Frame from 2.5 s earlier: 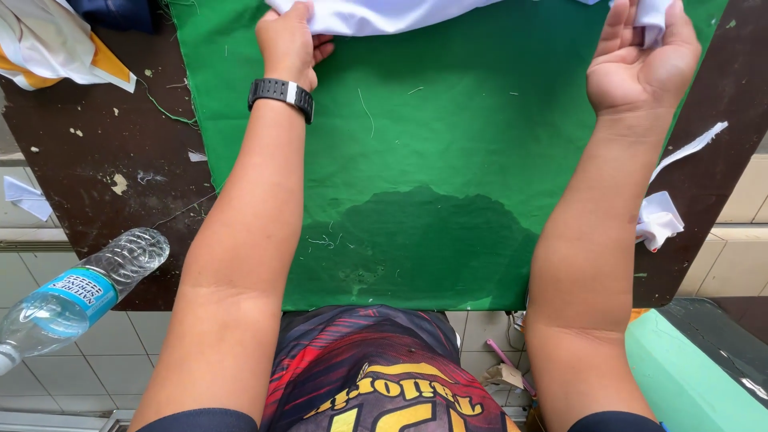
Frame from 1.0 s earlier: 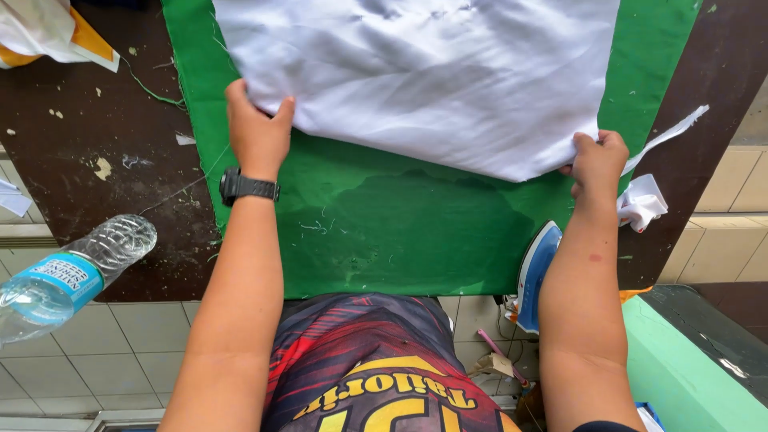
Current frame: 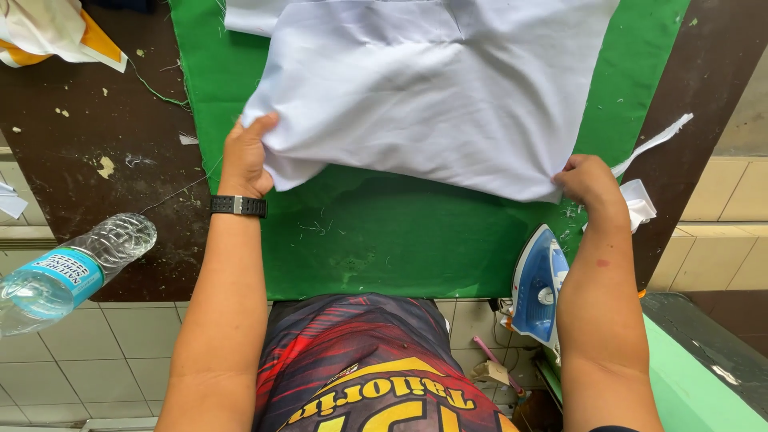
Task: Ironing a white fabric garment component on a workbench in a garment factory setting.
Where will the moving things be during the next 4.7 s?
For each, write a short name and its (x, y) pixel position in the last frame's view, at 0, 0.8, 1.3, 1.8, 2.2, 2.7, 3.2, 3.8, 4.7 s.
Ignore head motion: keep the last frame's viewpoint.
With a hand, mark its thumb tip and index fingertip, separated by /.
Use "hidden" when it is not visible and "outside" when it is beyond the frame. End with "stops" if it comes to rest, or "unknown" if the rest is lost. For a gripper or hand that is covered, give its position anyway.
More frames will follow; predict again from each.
white fabric garment piece: (426, 86) (419, 90) (407, 90) (411, 91) (415, 94) (409, 94) (412, 82) (418, 72) (405, 89)
left hand: (276, 117)/(269, 104) (275, 71)/(258, 56) (334, 48)/(325, 23) (302, 64)/(297, 59) (294, 101)/(284, 93) (241, 43)/(215, 37) (243, 12)/(218, 14) (401, 136)/(406, 107) (411, 149)/(408, 138)
right hand: (558, 181)/(561, 181) (601, 57)/(610, 57) unknown

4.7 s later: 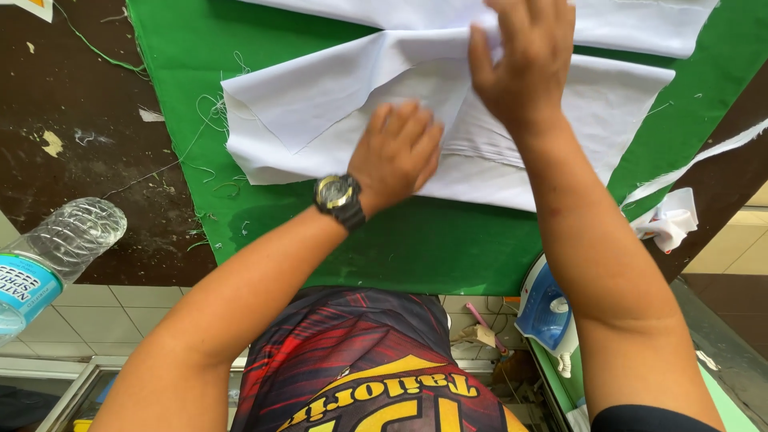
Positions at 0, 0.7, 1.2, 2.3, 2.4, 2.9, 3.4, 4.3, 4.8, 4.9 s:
white fabric garment piece: (438, 70) (455, 73) (458, 74) (442, 73) (441, 73) (438, 72) (453, 75) (439, 72) stops
left hand: (437, 147)/(435, 134) (447, 36)/(442, 18) (454, 25)/outside (419, 22)/outside (405, 19)/outside (402, 23)/outside (432, 55)/outside (339, 86)/(332, 42) (228, 79)/(228, 100) (244, 79)/(235, 96)
right hand: (479, 22)/outside (475, 67)/(474, 59) (480, 31)/(489, 43) (474, 33)/(489, 42) (474, 32)/(490, 41) (474, 33)/(492, 42) (468, 30)/(490, 39) (518, 31)/(533, 46) (522, 29)/(538, 41) (523, 29)/(539, 41)

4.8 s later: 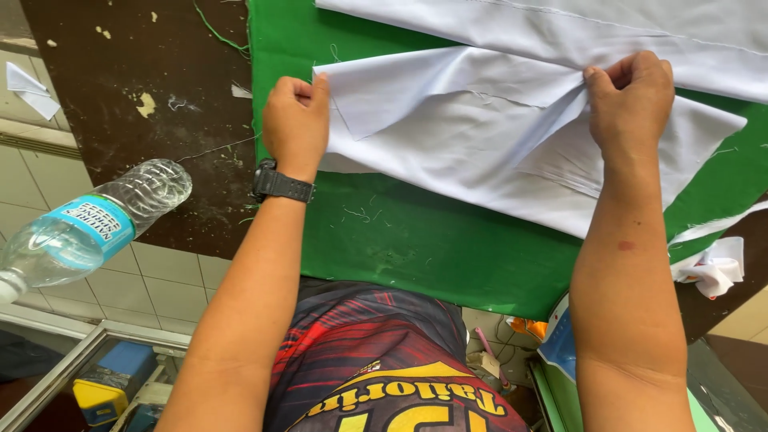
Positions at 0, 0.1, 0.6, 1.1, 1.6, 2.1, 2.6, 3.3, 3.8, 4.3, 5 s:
white fabric garment piece: (516, 96) (516, 97) (513, 98) (512, 99) (514, 102) (510, 101) (512, 98) (513, 86) (521, 85) (513, 78) (510, 90)
left hand: (318, 77)/(311, 95) (330, 79)/(318, 93) (327, 26)/(313, 64) (334, 17)/(325, 35) (331, 165)/(325, 174) (312, 85)/(301, 78) (319, 17)/(311, 25) outside (484, 47)/outside (535, 137)/(528, 115) (537, 168)/(529, 165)
right hand: (595, 67)/(610, 80) (595, 67)/(611, 80) (597, 68)/(614, 82) (597, 70)/(614, 83) (594, 69)/(611, 83) (594, 68)/(612, 81) (597, 69)/(613, 81) outside (618, 69)/(674, 25) (622, 162)/(630, 159) (696, 200)/(718, 198)

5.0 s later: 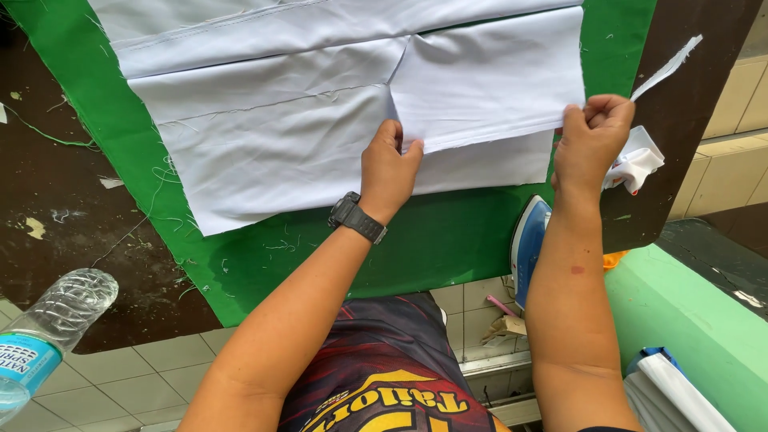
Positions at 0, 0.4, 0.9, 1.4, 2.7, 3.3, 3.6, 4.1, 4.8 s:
white fabric garment piece: (354, 84) (356, 81) (391, 89) (350, 92) (358, 96) (346, 86) stops
left hand: (415, 144)/(407, 144) (421, 134)/(412, 144) (392, 5)/(390, 9) (413, 134)/(407, 76) (403, 26)/(384, 27) (420, 105)/(425, 82) (422, 105)/(423, 106) (415, 128)/(416, 125) (409, 127)/(408, 132)
right hand: (573, 114)/(589, 105) (601, 93)/(623, 73) (620, 24)/(618, 17) (442, 94)/(487, 36) outside/(603, 2) (584, 87)/(585, 85) (590, 77)/(588, 78) (576, 85)/(576, 87) (560, 96)/(560, 93)

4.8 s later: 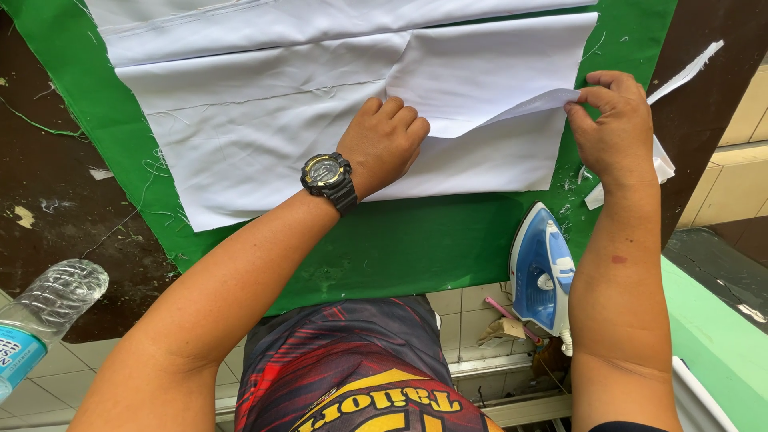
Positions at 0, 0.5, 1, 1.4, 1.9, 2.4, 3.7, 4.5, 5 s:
blue and white steam iron: (542, 271) (542, 271) (591, 283) outside outside (583, 310) (125, 162) hidden outside
left hand: (412, 130)/(410, 136) (438, 129)/(430, 75) (407, 160)/(402, 113) (310, 203)/(295, 175) (266, 201)/(248, 176) (205, 102)/(182, 126) (342, 89)/(320, 30) (376, 226)/(362, 188) (513, 308)/(521, 288)
right hand: (570, 105)/(570, 101) (592, 162)/(599, 145) (541, 272)/(570, 246) (635, 282)/(667, 246) (663, 282)/(691, 250) (471, 166)/(505, 108) (338, 47)/(365, 13) (482, 212)/(475, 156) (550, 296)/(574, 248)

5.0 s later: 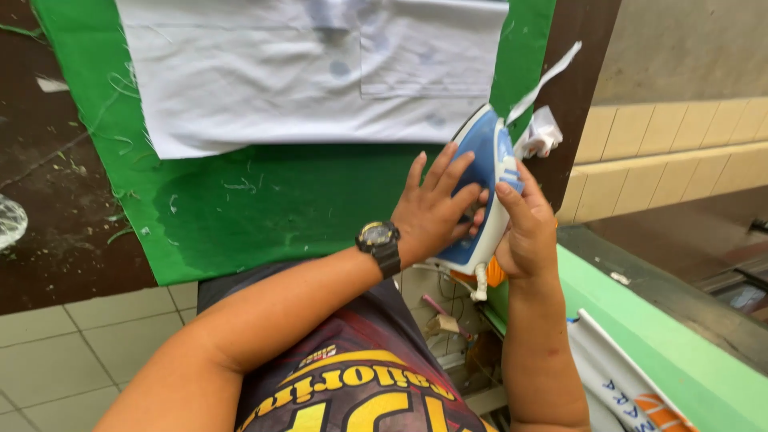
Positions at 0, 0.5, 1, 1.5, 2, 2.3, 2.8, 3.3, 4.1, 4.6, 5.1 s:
blue and white steam iron: (480, 192) (525, 214) (534, 226) (542, 212) (529, 201) (510, 210) (490, 213) (481, 219) (465, 215) (481, 175) (418, 38)
left hand: (468, 219)/(477, 189) (519, 223)/(528, 212) (528, 228)/(529, 219) (558, 226)/(534, 229) (531, 221)/(519, 215) (502, 228)/(508, 217) (483, 239)/(499, 211) (470, 239)/(483, 216) (459, 235)/(467, 209) (432, 222)/(445, 190) (348, 129)/(338, 96)
right hand: (500, 185)/(511, 157) (557, 206)/(557, 181) (596, 215)/(571, 194) (628, 223)/(569, 186) (609, 211)/(564, 179) (579, 202)/(536, 179) (534, 203)/(519, 185) (516, 206)/(509, 186) (498, 204)/(497, 182) (475, 186)/(494, 145) (412, 40)/outside

